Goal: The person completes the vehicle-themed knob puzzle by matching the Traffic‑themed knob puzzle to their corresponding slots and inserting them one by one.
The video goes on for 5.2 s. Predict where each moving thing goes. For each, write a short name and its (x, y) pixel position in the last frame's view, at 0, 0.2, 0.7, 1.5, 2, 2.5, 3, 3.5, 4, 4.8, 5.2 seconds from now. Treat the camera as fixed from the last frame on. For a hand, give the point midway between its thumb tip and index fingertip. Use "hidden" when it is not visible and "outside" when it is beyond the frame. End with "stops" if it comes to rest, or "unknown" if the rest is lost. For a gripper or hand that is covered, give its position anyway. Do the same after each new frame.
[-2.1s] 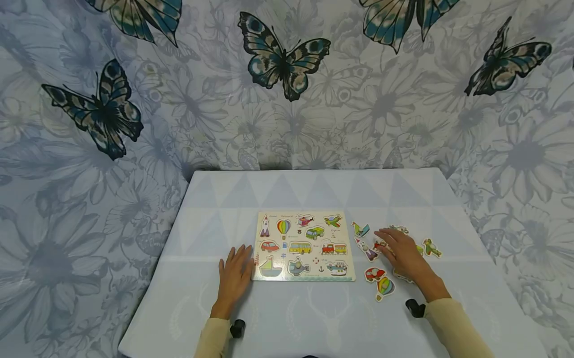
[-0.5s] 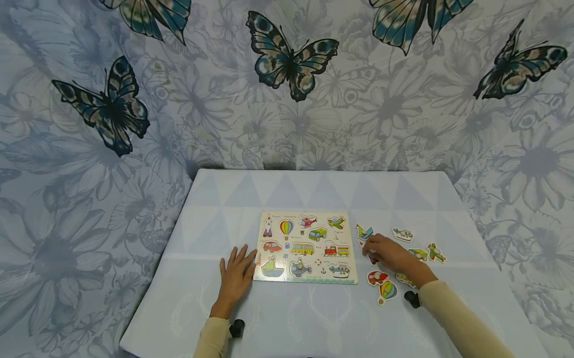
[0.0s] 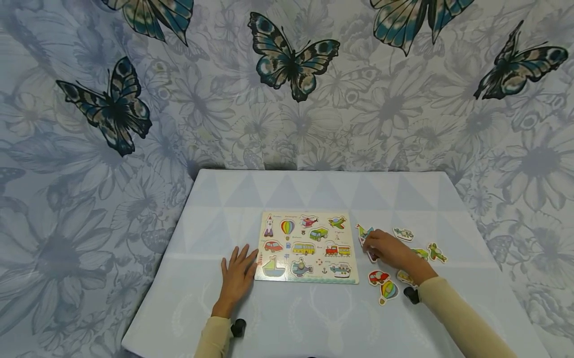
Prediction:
rocket puzzle piece: (370, 254) (366, 249) (345, 239) (310, 227) (287, 224) (269, 228) stops
right hand: (368, 253) (364, 249) (342, 238) (306, 225) (284, 223) (269, 226) (265, 228) (264, 227) (264, 226) (282, 219) (300, 218)

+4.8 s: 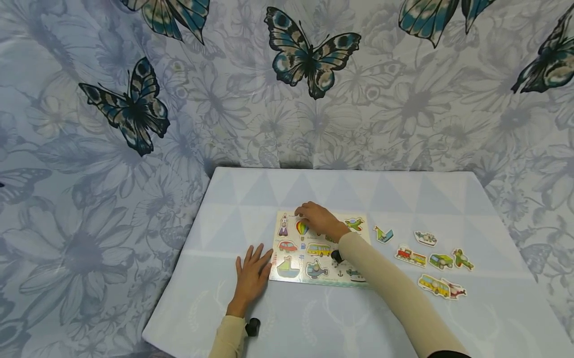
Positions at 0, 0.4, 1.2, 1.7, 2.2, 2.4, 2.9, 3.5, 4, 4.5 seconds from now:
sailboat puzzle piece: (384, 236) (384, 236) (384, 236) (384, 236) (384, 236) (384, 236) (387, 238) (385, 238) (378, 234) (363, 234)
right hand: (297, 219) (316, 218) (350, 221) (367, 228) (377, 235) (380, 236) (387, 241) (386, 240) (377, 234) (361, 236)

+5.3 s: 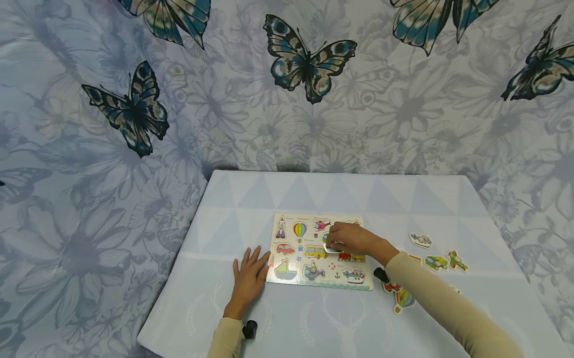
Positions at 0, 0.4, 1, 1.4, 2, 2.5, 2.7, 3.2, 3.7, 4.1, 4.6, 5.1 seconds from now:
sailboat puzzle piece: (332, 247) (318, 254) (296, 266) (289, 270) stops
right hand: (329, 250) (316, 256) (292, 268) (284, 273) (280, 275) (280, 276) (280, 275) (287, 268) (302, 252) (316, 244) (345, 231) (379, 229)

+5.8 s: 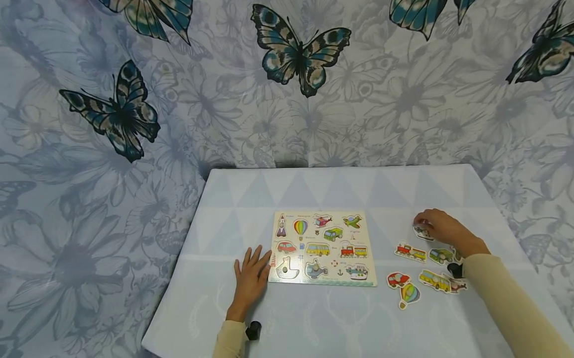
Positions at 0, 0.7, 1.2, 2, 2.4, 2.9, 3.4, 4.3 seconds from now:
white ship puzzle piece: (423, 232) (424, 233) (421, 233) (401, 227) (389, 231) (382, 235) (364, 249) (355, 267)
right hand: (419, 228) (424, 235) (421, 234) (401, 229) (389, 233) (381, 239) (364, 253) (351, 272)

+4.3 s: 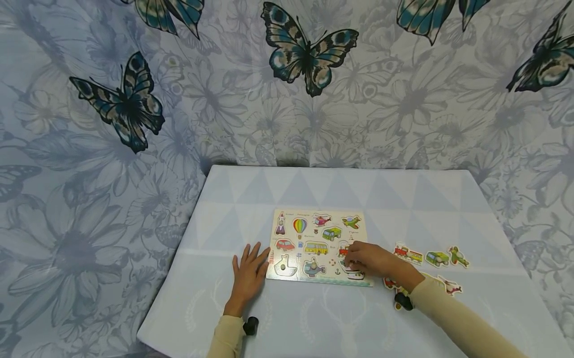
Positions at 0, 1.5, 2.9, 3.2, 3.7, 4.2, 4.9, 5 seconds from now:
right hand: (349, 271) (352, 278) (372, 256) (389, 252) (399, 255) stops

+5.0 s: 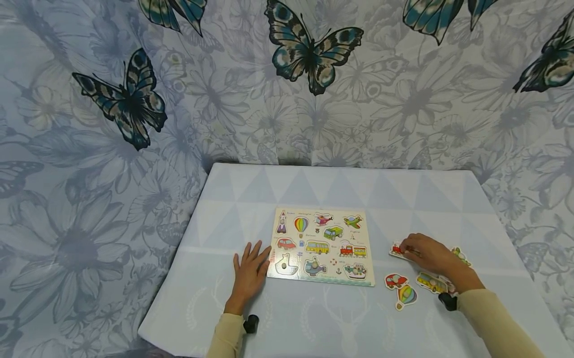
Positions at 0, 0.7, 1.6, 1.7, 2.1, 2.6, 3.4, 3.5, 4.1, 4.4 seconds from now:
red train puzzle piece: (404, 252) (371, 247) (351, 253) stops
right hand: (404, 256) (370, 250) (351, 258) (351, 259) (351, 258) (351, 257) (349, 255) (350, 254) (390, 248) (406, 251)

